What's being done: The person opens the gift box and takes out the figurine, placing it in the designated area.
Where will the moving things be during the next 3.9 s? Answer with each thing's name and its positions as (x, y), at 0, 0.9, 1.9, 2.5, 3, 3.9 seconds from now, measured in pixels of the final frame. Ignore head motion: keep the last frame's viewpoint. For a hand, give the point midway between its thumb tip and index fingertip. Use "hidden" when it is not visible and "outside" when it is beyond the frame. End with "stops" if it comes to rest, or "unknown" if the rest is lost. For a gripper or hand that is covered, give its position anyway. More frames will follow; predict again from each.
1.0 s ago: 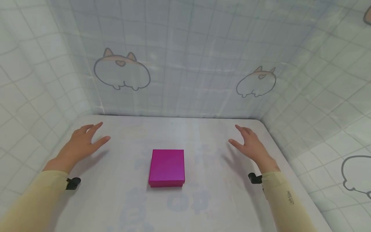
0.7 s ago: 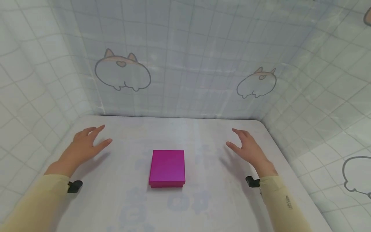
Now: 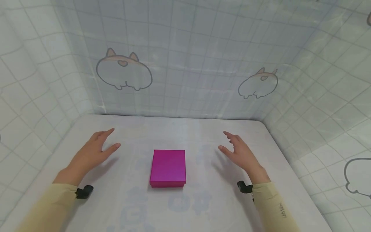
left hand: (108, 138) (127, 144) (144, 154) (148, 159) (148, 159) (148, 154)
right hand: (217, 141) (195, 149) (178, 158) (175, 162) (175, 161) (176, 156)

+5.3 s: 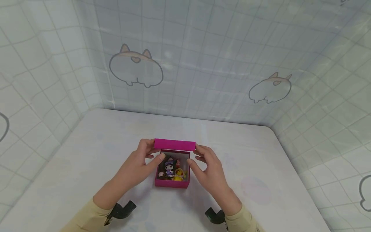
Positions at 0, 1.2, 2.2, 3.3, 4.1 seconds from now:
magenta gift box lid: (174, 145) (162, 141) (116, 159) (110, 165) (111, 163)
left hand: (155, 150) (139, 153) (86, 171) (81, 179) (82, 178)
right hand: (185, 154) (173, 158) (120, 181) (115, 189) (115, 186)

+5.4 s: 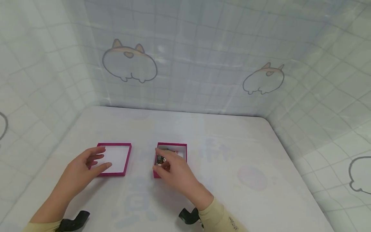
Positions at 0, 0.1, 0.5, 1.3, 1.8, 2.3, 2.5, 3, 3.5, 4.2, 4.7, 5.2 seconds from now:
black and purple Kuromi figurine: (163, 159) (163, 159) (163, 159) (163, 159) (163, 159) (166, 158) (167, 159) (167, 159) (168, 159) (169, 154) (179, 149) (194, 143)
left hand: (100, 157) (104, 155) (119, 150) (143, 155) (150, 158) (154, 159) stops
right hand: (148, 160) (152, 158) (163, 154) (167, 153) (164, 158) (161, 160) (162, 161) (161, 162) (162, 161) (164, 157) (173, 152) (188, 145)

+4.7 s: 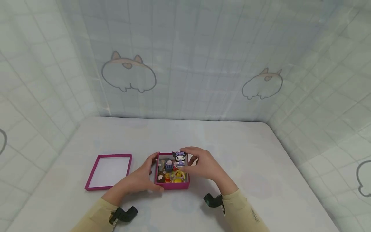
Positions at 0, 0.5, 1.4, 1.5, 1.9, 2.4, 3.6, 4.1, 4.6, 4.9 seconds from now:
black and purple Kuromi figurine: (180, 159) (195, 151) (208, 146) stops
right hand: (174, 161) (190, 153) (203, 147) (203, 147) (204, 146) (204, 145) (211, 138) (201, 138) (192, 143) (184, 148)

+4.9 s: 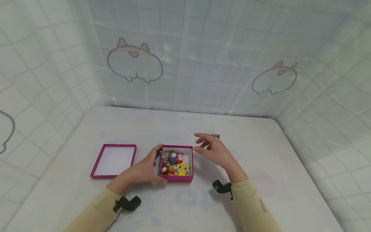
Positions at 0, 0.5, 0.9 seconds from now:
right hand: (189, 143) (179, 149) (168, 153)

